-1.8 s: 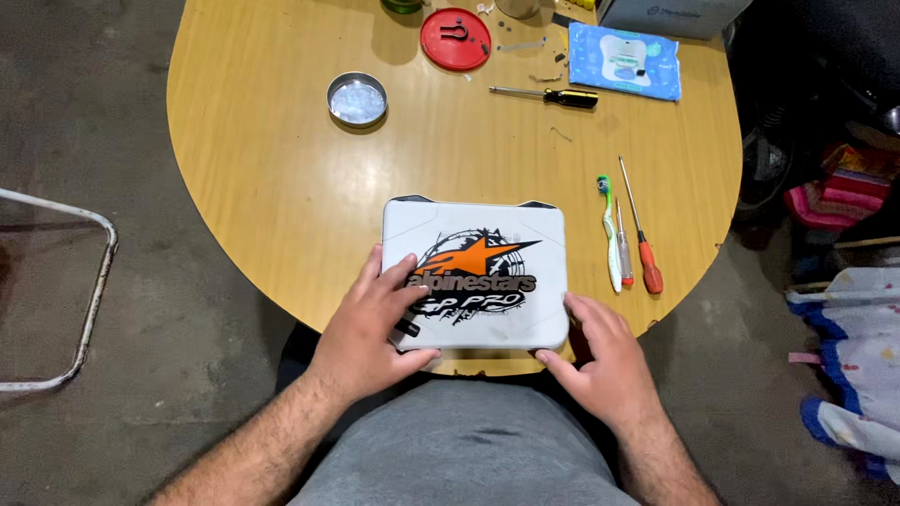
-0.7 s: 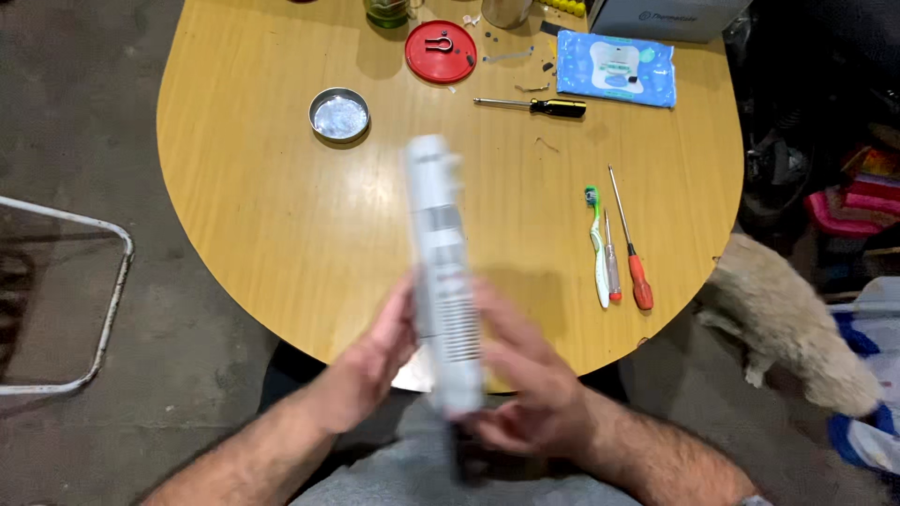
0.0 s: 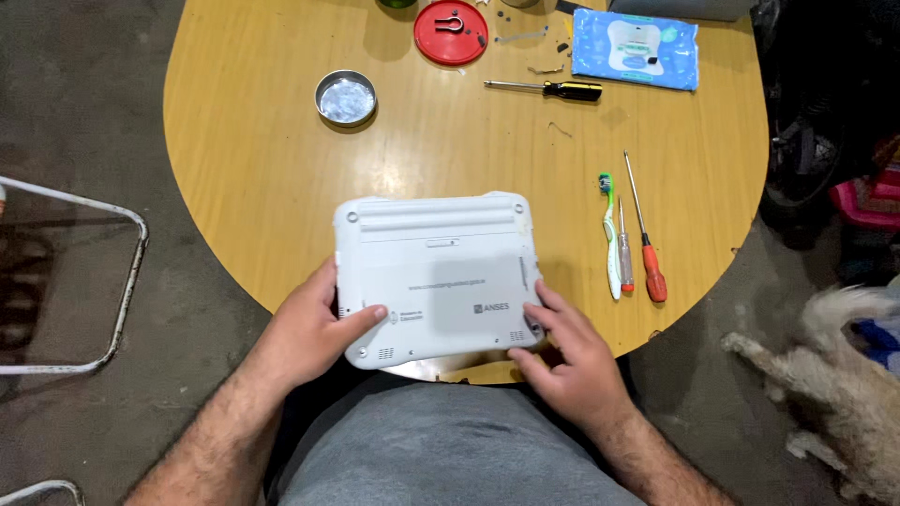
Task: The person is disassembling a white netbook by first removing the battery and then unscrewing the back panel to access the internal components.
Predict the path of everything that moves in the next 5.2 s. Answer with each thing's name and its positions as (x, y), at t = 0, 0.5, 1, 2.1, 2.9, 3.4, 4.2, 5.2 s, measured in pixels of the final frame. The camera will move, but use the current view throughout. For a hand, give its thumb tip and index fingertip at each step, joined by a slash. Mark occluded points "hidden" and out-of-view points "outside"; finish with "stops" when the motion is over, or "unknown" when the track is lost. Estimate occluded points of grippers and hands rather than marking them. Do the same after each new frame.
white netbook: (437, 280) (462, 288) (449, 289) (457, 304) (466, 309) stops
white battery pack with black label: (435, 215) (463, 229) (454, 227) (450, 240) (482, 242) (489, 231) (474, 165) (211, 111)
left hand: (378, 308)/(370, 262) (401, 317)/(378, 269) (424, 254)/(422, 213) (450, 260)/(453, 226) (461, 263)/(455, 238) (465, 234)/(453, 224) (458, 197)/(470, 154) (226, 125)/(200, 135)
right hand: (511, 359)/(522, 304) (532, 339)/(547, 304) (475, 252)/(504, 198) (481, 258)/(486, 216) (498, 260)/(501, 241) (510, 242)/(505, 225) (504, 297)/(507, 268) (511, 298)/(508, 282)

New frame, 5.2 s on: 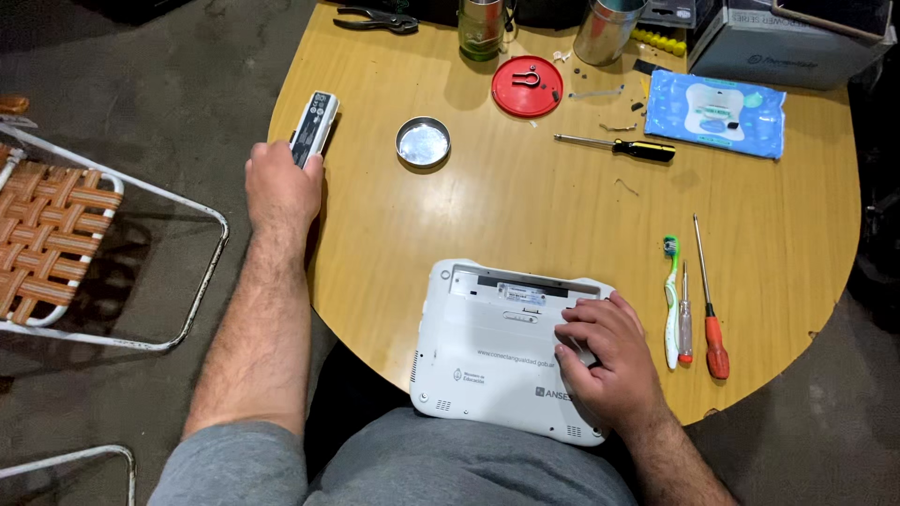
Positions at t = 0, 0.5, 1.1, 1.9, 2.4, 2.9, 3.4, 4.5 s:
long screwdriver with orange-red handle: (710, 315) (710, 315) (714, 317) (845, 362) (686, 316) (674, 305) (667, 298) (660, 271)
left hand: (317, 154)/(293, 161) (332, 165)/(296, 168) (491, 292)/(490, 261) (557, 249)/(575, 241) (551, 278)/(573, 286) (547, 281)/(572, 289) (544, 283)/(572, 288) (652, 311)/(637, 286)
right hand: (559, 348)/(557, 331) (560, 345)/(561, 335) (700, 361)/(717, 336) outside (723, 332)/(771, 308) (720, 327)/(773, 303) (714, 320)/(768, 277) (651, 272)/(704, 232)

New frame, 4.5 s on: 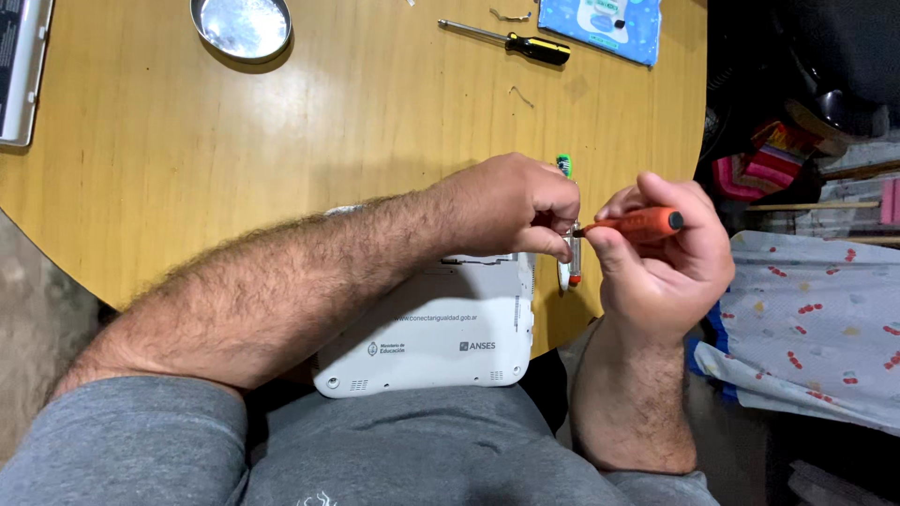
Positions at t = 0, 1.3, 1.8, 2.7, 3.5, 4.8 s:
long screwdriver with orange-red handle: (598, 229) (600, 235) (601, 236) (670, 265) (675, 325) (616, 291)
round metal tin lid: (242, 22) (242, 22) (242, 22) (242, 22) (248, 20) (251, 162)
left hand: (568, 257)/(554, 232) (555, 253)/(556, 243) (549, 252)/(551, 245) (519, 250)/(519, 240) (265, 47)/(261, 35) (265, 220)/(253, 186)
right hand: (587, 230)/(643, 182) (616, 234)/(690, 186) (603, 227)/(694, 177) (715, 264)/(834, 240) (710, 328)/(808, 320) (622, 290)/(709, 261)

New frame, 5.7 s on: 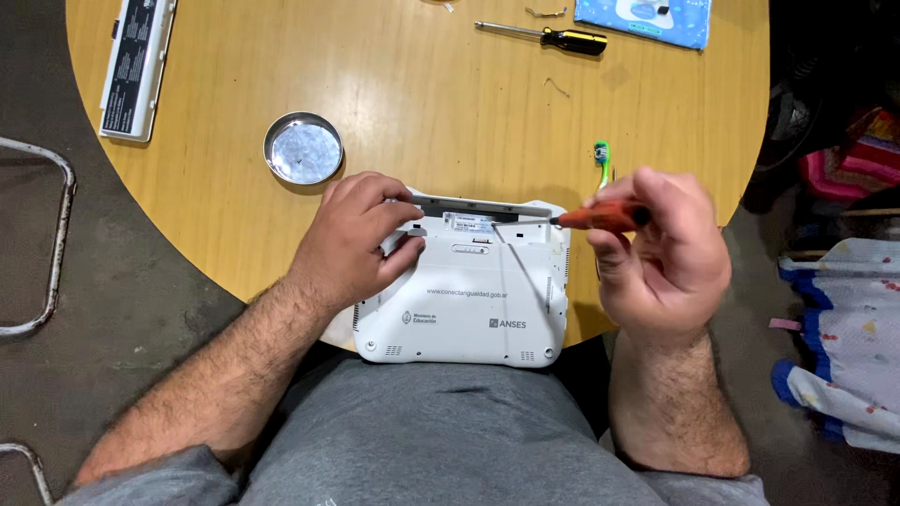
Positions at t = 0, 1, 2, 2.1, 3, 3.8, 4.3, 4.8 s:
long screwdriver with orange-red handle: (565, 219) (566, 204) (551, 207) (543, 204) (604, 216) (655, 259) (665, 275) (603, 252)
left hand: (419, 238)/(418, 216) (547, 225)/(552, 220) (539, 233)/(534, 222) (540, 234)/(524, 218) (479, 208)/(508, 198) (459, 201)/(453, 210) (292, 155)/(299, 130) (410, 215)/(422, 195)
right hand: (588, 236)/(635, 173) (590, 229)/(619, 155) (571, 211)/(622, 126) (557, 211)/(613, 130) (632, 203)/(705, 136) (708, 269)/(812, 218) (720, 291)/(815, 238) (648, 267)/(731, 217)

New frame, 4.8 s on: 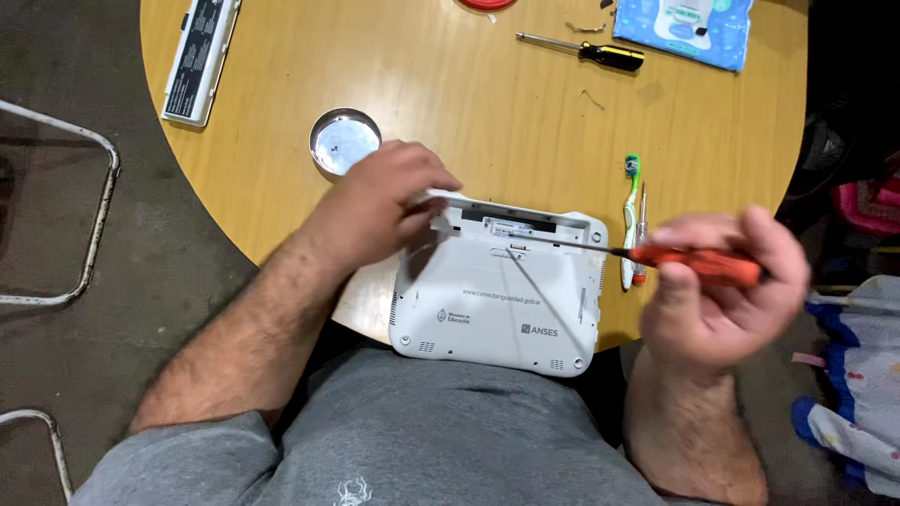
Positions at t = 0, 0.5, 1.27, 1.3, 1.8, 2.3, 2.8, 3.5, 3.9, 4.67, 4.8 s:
white netbook: (498, 284) (491, 287) (489, 285) (489, 285) (491, 284) (492, 281) (492, 281) (482, 284) (476, 284) (459, 283) (458, 281)
long screwdriver with orange-red handle: (633, 253) (570, 228) (571, 230) (573, 231) (586, 243) (616, 257) (619, 259) (522, 218) (497, 212) (454, 174) (451, 173)
left hand: (442, 210)/(455, 192) (456, 210)/(472, 208) (456, 217)/(475, 208) (459, 219)/(476, 207) (484, 232)/(483, 227) (418, 182)/(420, 179) (337, 153)/(335, 140) (423, 207)/(442, 183) (420, 214)/(433, 193) (450, 205)/(458, 207) (454, 201)/(455, 204)
right hand: (677, 269)/(764, 224) (589, 237)/(639, 181) (590, 242)/(644, 184) (593, 242)/(648, 185) (622, 261)/(695, 207) (653, 279)/(738, 228) (655, 283)/(742, 234) (534, 230)/(585, 165) (509, 218)/(547, 153) (454, 182)/(443, 127) (450, 182)/(446, 101)

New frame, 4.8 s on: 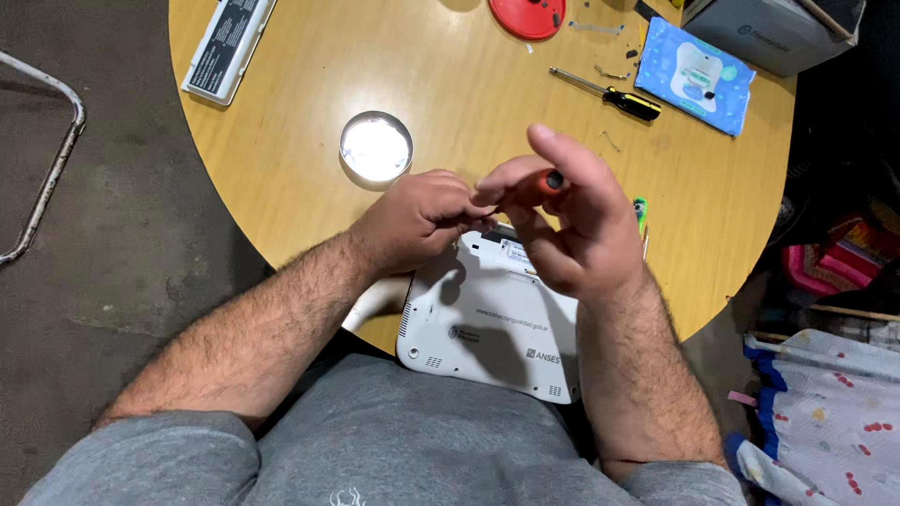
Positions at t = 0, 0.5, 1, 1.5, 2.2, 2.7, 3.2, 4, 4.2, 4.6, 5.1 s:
long screwdriver with orange-red handle: (517, 197) (506, 203) (504, 206) (502, 199) (500, 202) (510, 205) (511, 211) (592, 238) (614, 252) (689, 302) (760, 358)
left hand: (490, 220)/(490, 222) (494, 227)/(496, 223) (484, 223)/(484, 221) (487, 232)/(462, 220) (487, 239)/(466, 223) (484, 230)/(469, 226) (488, 239)/(477, 231) (476, 231)/(477, 228) (467, 217)/(462, 219) (368, 142)/(378, 134) (400, 172)/(404, 173)
right hand: (509, 204)/(532, 129) (514, 199)/(550, 146) (515, 212)/(535, 140) (478, 205)/(516, 160) (491, 208)/(512, 155) (493, 203)/(521, 144) (494, 212)/(518, 154) (613, 246)/(669, 183) (642, 263)/(704, 207) (722, 324)/(801, 285) (797, 389)/(882, 366)

